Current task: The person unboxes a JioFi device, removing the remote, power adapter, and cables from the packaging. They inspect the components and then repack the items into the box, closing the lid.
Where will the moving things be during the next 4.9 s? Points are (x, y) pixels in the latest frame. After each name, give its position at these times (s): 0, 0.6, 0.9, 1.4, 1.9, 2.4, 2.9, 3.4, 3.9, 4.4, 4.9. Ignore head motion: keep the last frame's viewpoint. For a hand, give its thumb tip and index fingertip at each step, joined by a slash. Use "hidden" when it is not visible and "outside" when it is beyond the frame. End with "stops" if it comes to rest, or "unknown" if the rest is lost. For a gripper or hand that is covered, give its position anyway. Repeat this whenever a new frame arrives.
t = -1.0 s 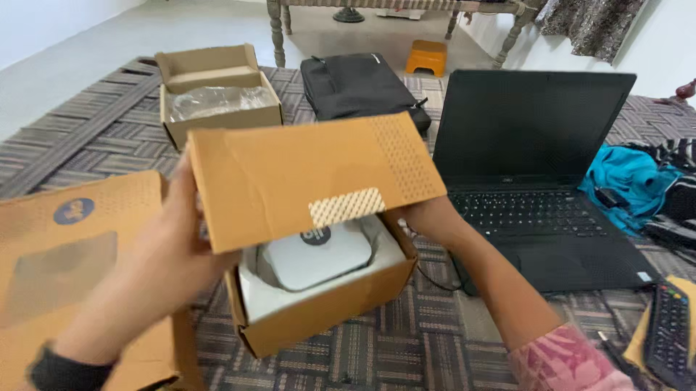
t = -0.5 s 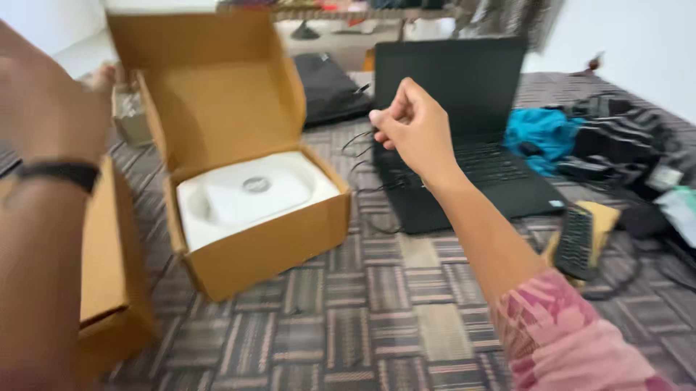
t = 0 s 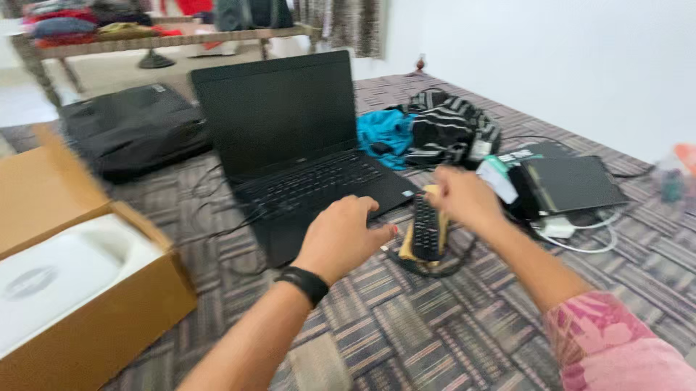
small brown Jio set-top cardboard box: (71, 282) (71, 282) (71, 282) (71, 282) (71, 282) (71, 282) (71, 282) (71, 282) (71, 282) (90, 306) (56, 311)
black remote control: (425, 227) (433, 214) (370, 187) (90, 145) (78, 240) (137, 266) hidden hidden hidden hidden hidden
tan paper sleeve: (413, 237) (445, 203) (386, 124) outside outside outside outside (48, 196) (7, 277) outside outside
left hand: (394, 230)/(372, 212) (443, 218)/(423, 219) (377, 174)/(354, 165) outside outside (50, 169)/(79, 176) (64, 190)/(104, 183) outside outside outside outside
right hand: (426, 199)/(442, 190) (438, 206)/(455, 207) (378, 163)/(402, 160) (78, 164)/(120, 132) (80, 261)/(100, 220) (72, 236)/(121, 202) (110, 198)/(152, 193) (178, 163)/(189, 156) (130, 229)/(116, 216) (79, 268)/(82, 231) (74, 271)/(78, 227)

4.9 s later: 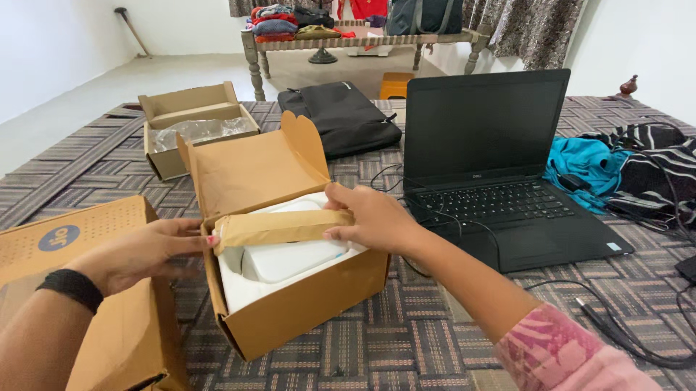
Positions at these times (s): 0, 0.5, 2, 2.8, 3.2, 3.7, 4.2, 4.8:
small brown Jio set-top cardboard box: (291, 261) (296, 260) (301, 262) (327, 288) (318, 283) (308, 280) (316, 252) (330, 262)
tan paper sleeve: (283, 227) (288, 229) (355, 245) hidden hidden hidden hidden hidden
left hand: (217, 233)/(220, 231) (220, 210)/(221, 204) (240, 291)/(179, 204) (244, 384)/(201, 266) outside/(205, 284) (261, 346)/(224, 279) (252, 260)/(199, 154) (254, 286)/(231, 229)
right hand: (326, 236)/(331, 203) (325, 252)/(345, 227) (371, 225)/(375, 174) (442, 261)/(432, 232) (442, 292)/(435, 262) (400, 281)/(394, 229) (382, 166)/(388, 121) (384, 254)/(386, 200)

